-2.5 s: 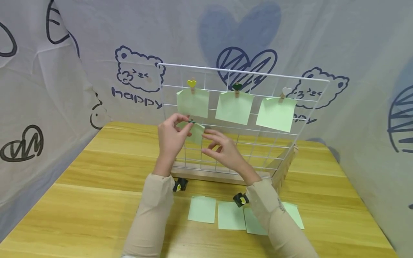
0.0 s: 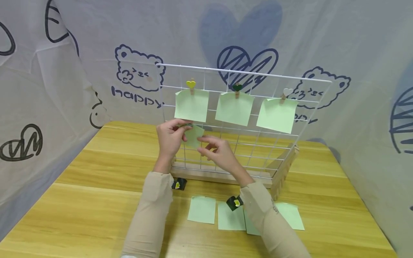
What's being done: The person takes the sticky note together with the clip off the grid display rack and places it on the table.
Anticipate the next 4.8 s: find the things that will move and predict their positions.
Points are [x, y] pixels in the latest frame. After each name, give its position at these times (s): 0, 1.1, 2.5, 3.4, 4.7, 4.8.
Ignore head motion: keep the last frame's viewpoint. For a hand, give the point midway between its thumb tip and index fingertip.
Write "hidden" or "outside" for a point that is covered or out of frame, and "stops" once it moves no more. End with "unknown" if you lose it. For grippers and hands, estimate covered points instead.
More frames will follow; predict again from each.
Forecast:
light green sticky note: [192, 137] [186, 155] [187, 180] [186, 195] [178, 205] [178, 206]
teal heart clip: [190, 125] [185, 123] [187, 143] [178, 149] [179, 154] [180, 154]
left hand: [190, 124] [186, 123] [187, 138] [179, 144] [180, 149] [180, 150]
right hand: [197, 143] [196, 156] [194, 174] [193, 188] [186, 199] [186, 199]

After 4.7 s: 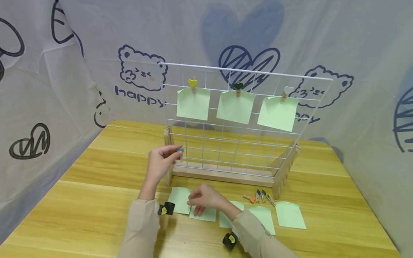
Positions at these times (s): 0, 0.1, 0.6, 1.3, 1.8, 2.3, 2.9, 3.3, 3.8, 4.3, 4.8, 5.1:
teal heart clip: [181, 153] [181, 153] [185, 155] [199, 162] [207, 163] [217, 164] [229, 167] [236, 173] [236, 183] [236, 189] stops
left hand: [182, 148] [182, 149] [186, 151] [199, 156] [206, 158] [216, 159] [228, 163] [235, 167] [234, 177] [231, 182] stops
right hand: [187, 197] [188, 197] [193, 196] [204, 197] [213, 195] [224, 193] [234, 194] [245, 194] [252, 194] stops

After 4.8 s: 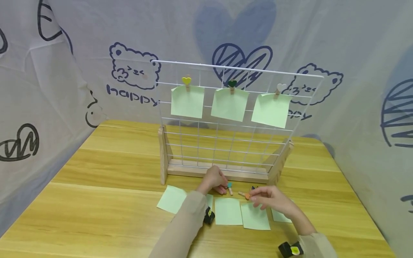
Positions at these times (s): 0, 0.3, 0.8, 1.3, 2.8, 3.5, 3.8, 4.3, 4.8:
left hand: [225, 181] [224, 181] [223, 181] [224, 176] [235, 155] [242, 145] [247, 139] [249, 126] [254, 116]
right hand: [248, 193] [247, 193] [247, 194] [252, 186] [270, 154] [275, 140] [276, 135] [280, 127] [280, 120]

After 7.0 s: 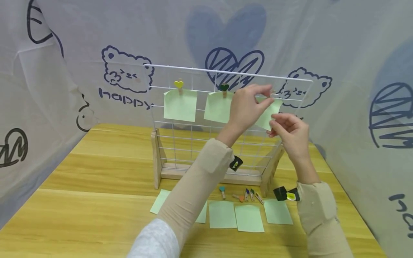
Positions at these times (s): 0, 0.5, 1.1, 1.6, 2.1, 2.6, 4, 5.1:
light green sticky note: [266, 115] [266, 115] [266, 115] [267, 115] [266, 115] [266, 115] [264, 130] [261, 139]
white heart clip: [270, 95] [272, 98] [267, 99] [268, 98] [268, 97] [267, 97] [263, 113] [243, 136]
left hand: [268, 95] [269, 100] [266, 100] [265, 98] [265, 97] [264, 97] [260, 112] [242, 134]
right hand: [267, 120] [267, 119] [267, 120] [266, 120] [266, 122] [267, 122] [269, 134] [269, 143]

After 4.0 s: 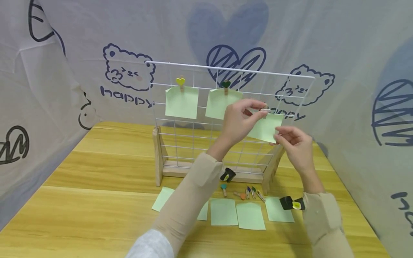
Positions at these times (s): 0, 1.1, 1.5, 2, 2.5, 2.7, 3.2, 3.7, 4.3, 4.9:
light green sticky note: [266, 128] [263, 137] [263, 139] [260, 144] [259, 150] [258, 153] [257, 157] [257, 160] stops
white heart clip: [265, 110] [245, 134] [238, 141] [230, 149] [224, 156] [222, 158] [218, 168] [218, 177] [218, 187] [218, 189]
left hand: [261, 110] [244, 132] [237, 139] [229, 146] [223, 152] [222, 155] [218, 164] [217, 174] [216, 181] [216, 184]
right hand: [271, 132] [270, 140] [271, 143] [268, 148] [267, 153] [266, 154] [265, 158] [264, 160] [264, 163] [266, 164]

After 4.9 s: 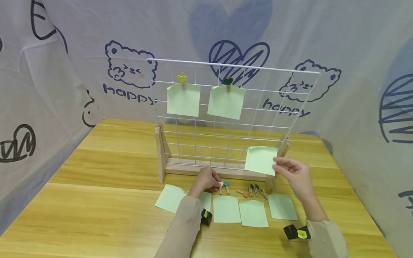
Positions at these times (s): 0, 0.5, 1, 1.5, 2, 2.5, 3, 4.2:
light green sticky note: [261, 161] [260, 161] [254, 164] [246, 169] [229, 179] [211, 192] [193, 209] [150, 226]
left hand: [219, 182] [218, 181] [215, 176] [210, 169] [202, 164] [194, 161] [186, 158] [173, 155]
right hand: [269, 162] [270, 163] [260, 165] [252, 169] [238, 178] [219, 190] [201, 204] [161, 221]

